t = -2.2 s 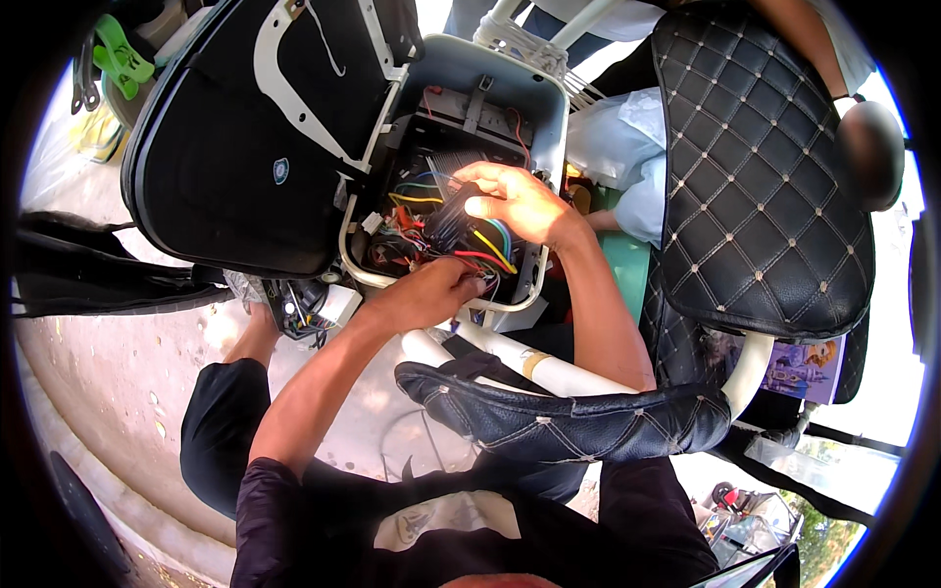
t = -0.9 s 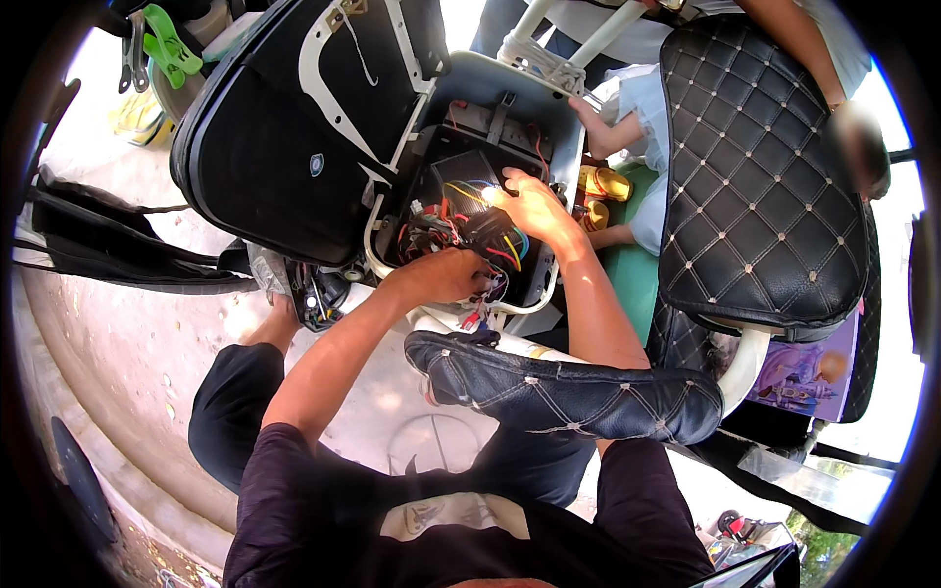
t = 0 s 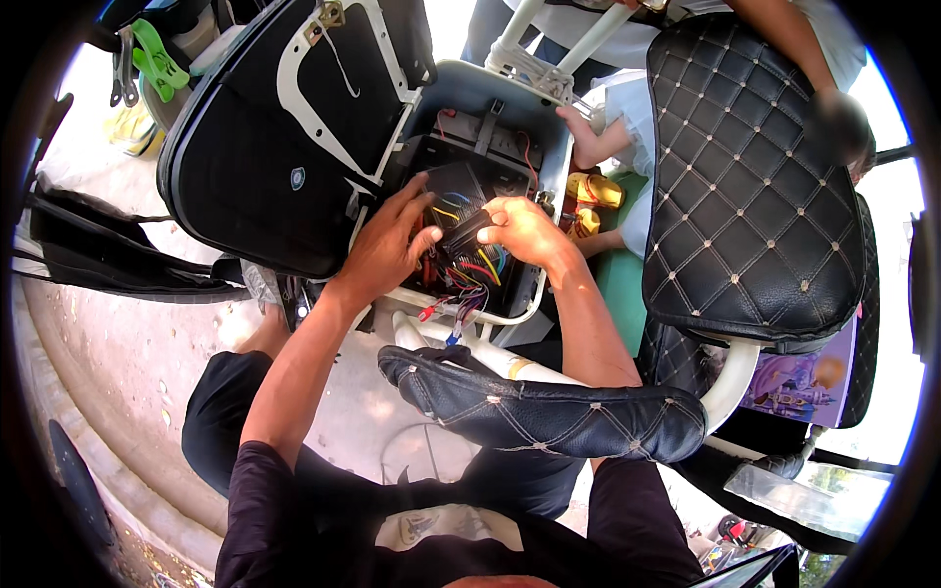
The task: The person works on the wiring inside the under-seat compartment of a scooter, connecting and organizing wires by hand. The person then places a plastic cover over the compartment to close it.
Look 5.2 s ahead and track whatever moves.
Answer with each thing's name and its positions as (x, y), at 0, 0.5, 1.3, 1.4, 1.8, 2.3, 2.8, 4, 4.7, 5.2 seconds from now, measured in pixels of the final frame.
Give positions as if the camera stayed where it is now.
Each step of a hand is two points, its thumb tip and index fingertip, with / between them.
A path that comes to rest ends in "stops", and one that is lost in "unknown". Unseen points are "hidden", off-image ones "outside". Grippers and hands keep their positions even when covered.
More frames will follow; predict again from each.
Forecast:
bundle of colored wires with connectors: (462, 243) (452, 248) (476, 261) (473, 257) (479, 266) (465, 238) (460, 239) (468, 246) (463, 255) (474, 257)
left hand: (439, 235)/(434, 192) (424, 218)/(436, 198) (458, 274)/(472, 194) (458, 265)/(469, 187) (467, 302)/(486, 247) (446, 306)/(463, 296) (453, 336)/(482, 311) (434, 281)/(443, 272) (443, 261)/(445, 206) (450, 258)/(448, 201)
right hand: (484, 240)/(483, 227) (477, 237)/(476, 227) (498, 282)/(503, 254) (495, 280)/(502, 262) (491, 268)/(503, 267) (500, 265)/(513, 258) (498, 264)/(507, 257) (506, 266)/(521, 252) (482, 259)/(495, 248) (514, 240)/(525, 249)

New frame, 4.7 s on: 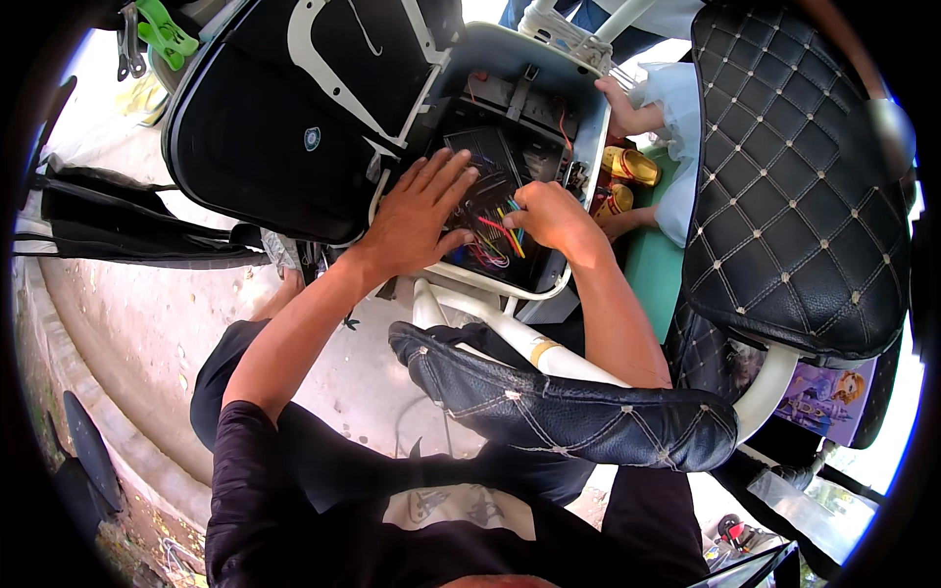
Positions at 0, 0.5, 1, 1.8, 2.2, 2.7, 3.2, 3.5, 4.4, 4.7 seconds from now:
bundle of colored wires with connectors: (488, 223) (499, 227) (497, 215) (494, 201) (485, 190) (472, 175) (459, 160) (459, 160) hidden hidden
silver finned controller box: hidden hidden (560, 317) (560, 308) (583, 352) (524, 372) (472, 352) (442, 329) (430, 328) (393, 313)
left hand: (467, 229)/(470, 171) (474, 226)/(474, 167) (454, 199)/(463, 149) (459, 199)/(461, 145) (429, 189)/(436, 156) (388, 222)/(389, 199) (428, 325)/(427, 327) (419, 305)/(418, 311) (394, 328)/(388, 306) (361, 296)/(357, 284)
right hand: (508, 229)/(522, 218) (543, 210)/(554, 221) (611, 340)/(614, 330) (540, 315)/(571, 306) (576, 371)/(584, 343) (522, 400)/(549, 354) (483, 381)/(484, 332) (449, 359)/(460, 305) (442, 356)/(446, 319) (530, 325)/(542, 316)

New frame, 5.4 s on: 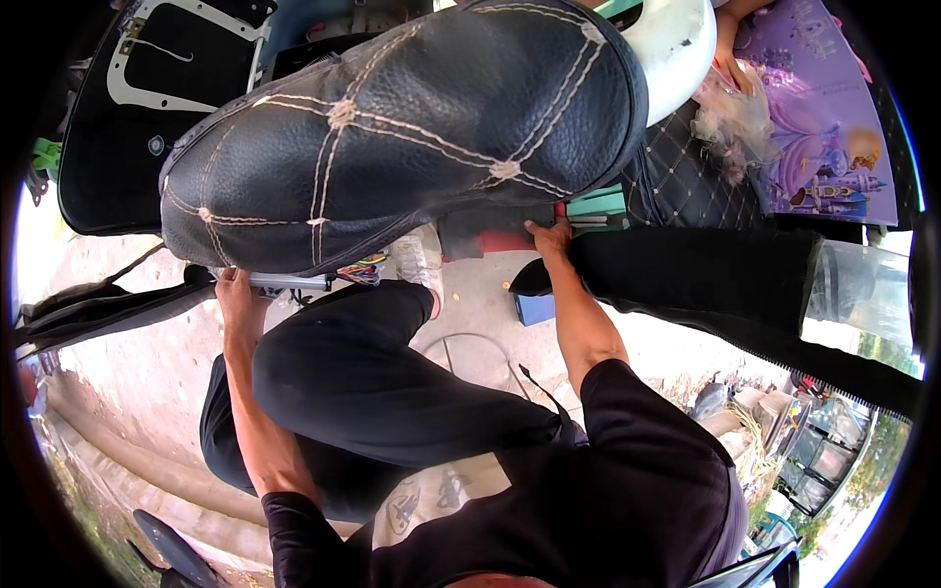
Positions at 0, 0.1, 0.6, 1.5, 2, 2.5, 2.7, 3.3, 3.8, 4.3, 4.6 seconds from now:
silver finned controller box: (288, 279) (288, 285) hidden hidden hidden (269, 240) stops
black plastic cover panel: (500, 218) (492, 216) (509, 209) (549, 192) (533, 177) (545, 157) (562, 143) (557, 140) (548, 163) (539, 159) (541, 165)
left hand: (249, 259)/(255, 251) (240, 248)/(242, 236) (247, 217)/(236, 202) (265, 215)/(255, 197) (258, 234)/(239, 223) (242, 228)/(234, 226) (229, 242)/(221, 225) (262, 276)/(254, 252) (278, 274)/(269, 250) stops
right hand: (525, 223)/(551, 213) (530, 217)/(543, 210) (553, 181)/(565, 169) (578, 191)/(592, 178) (547, 212)/(557, 195) (570, 199)/(583, 184) (587, 195)/(603, 181) (571, 190)/(587, 174) (564, 211)/(569, 196) (563, 224)/(563, 211) (563, 231)/(563, 220)

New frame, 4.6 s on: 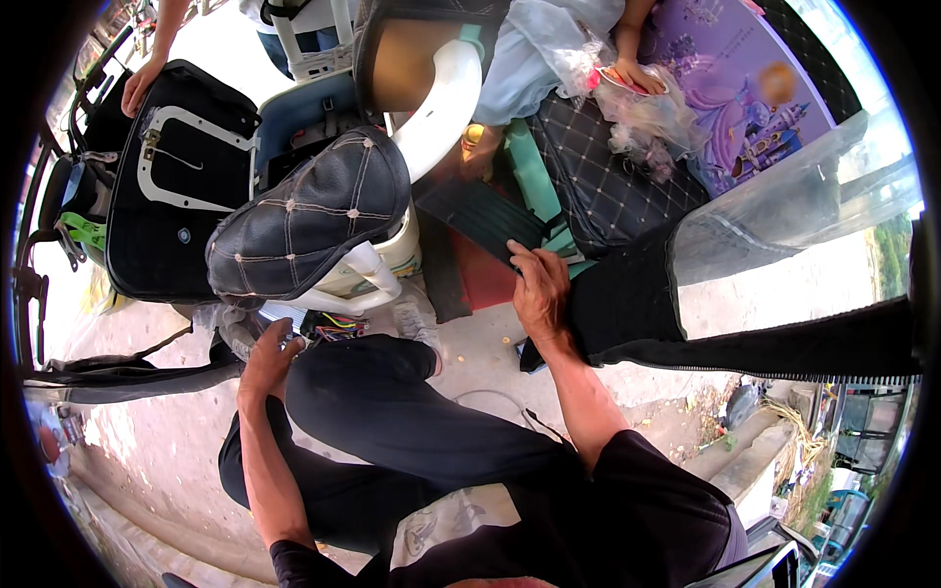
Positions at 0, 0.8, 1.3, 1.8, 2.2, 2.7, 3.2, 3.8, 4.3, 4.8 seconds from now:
black plastic cover panel: (485, 218) (496, 260) (501, 267) (504, 269) (512, 259) (512, 271) (513, 281) (483, 360) (471, 382) (489, 377)
left hand: (297, 342)/(286, 324) (407, 290)/(413, 267) (435, 222)/(441, 211) (439, 229)/(446, 220) (438, 240)/(442, 218) (448, 247)/(448, 225) (448, 258)/(450, 234) (376, 355)/(408, 336) (366, 370)/(394, 361) (354, 355)/(395, 346)
right hand: (523, 271)/(517, 260) (562, 310)/(557, 312) (574, 321)/(569, 327) (579, 311)/(580, 315) (583, 290)/(595, 269) (595, 282)/(598, 257) (600, 286)/(599, 259) (566, 304)/(547, 275) (521, 325)/(496, 301) (503, 338)/(473, 323)

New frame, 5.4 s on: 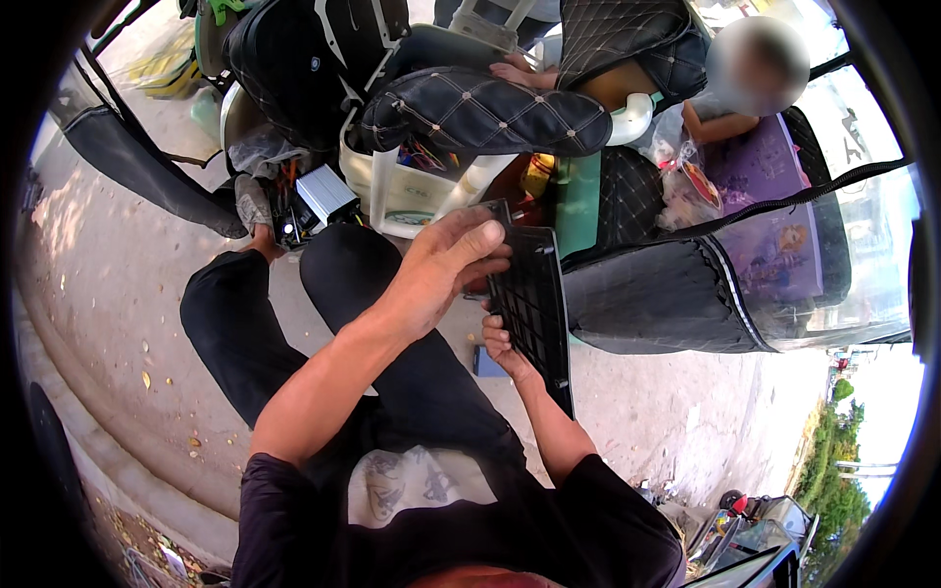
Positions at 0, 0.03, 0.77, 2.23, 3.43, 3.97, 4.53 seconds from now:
bundle of colored wires with connectors: hidden hidden hidden (432, 162) (433, 138) (424, 149) (423, 142)
black plastic cover panel: (531, 306) (531, 305) (586, 230) (471, 112) (460, 88) (446, 76) (451, 71)
left hand: (491, 223)/(490, 216) (491, 223)/(490, 215) (382, 203)/(400, 194) (400, 160)/(396, 132) (416, 154)/(429, 134) (373, 136)/(382, 119) (389, 129)/(386, 110)
right hand: (508, 308)/(483, 303) (508, 308)/(483, 303) (578, 273)/(563, 261) (531, 140)/(526, 132) (511, 123)/(510, 115) (498, 106)/(496, 99) (502, 102)/(499, 95)

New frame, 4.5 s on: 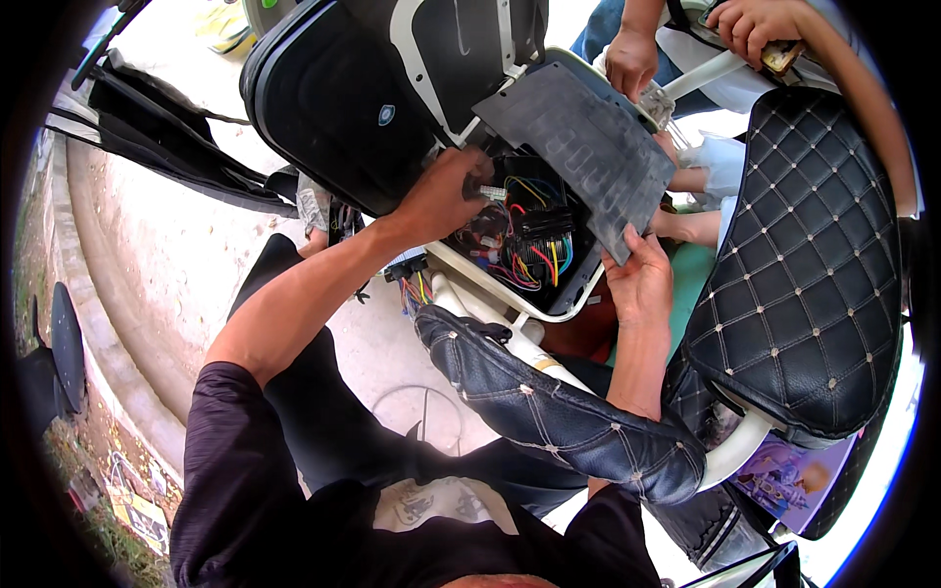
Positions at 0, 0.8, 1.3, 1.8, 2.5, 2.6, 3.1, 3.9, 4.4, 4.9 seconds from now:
bundle of colored wires with connectors: (518, 235) (520, 234) (519, 237) (517, 233) (517, 234) (516, 233) (541, 236) (531, 239) (528, 237) (520, 239)
black plastic cover panel: (584, 150) (571, 131) (569, 127) (569, 123) (573, 127) (576, 128) (596, 124) (598, 138) (588, 133) (599, 139)
left hand: (482, 202)/(485, 174) (484, 206)/(485, 188) (484, 202)/(484, 186) (484, 199)/(483, 182) (485, 197)/(484, 176) (485, 195)/(484, 173) (530, 259)/(566, 224) (518, 242)/(528, 189) (516, 238)/(503, 179) (496, 244)/(505, 195)
right hand: (630, 228)/(631, 205) (618, 204)/(641, 175) (613, 196)/(636, 168) (617, 194)/(639, 167) (620, 195)/(642, 169) (623, 197)/(644, 170) (644, 202)/(647, 184) (648, 213)/(648, 196) (646, 207)/(648, 190) (653, 214)/(654, 198)

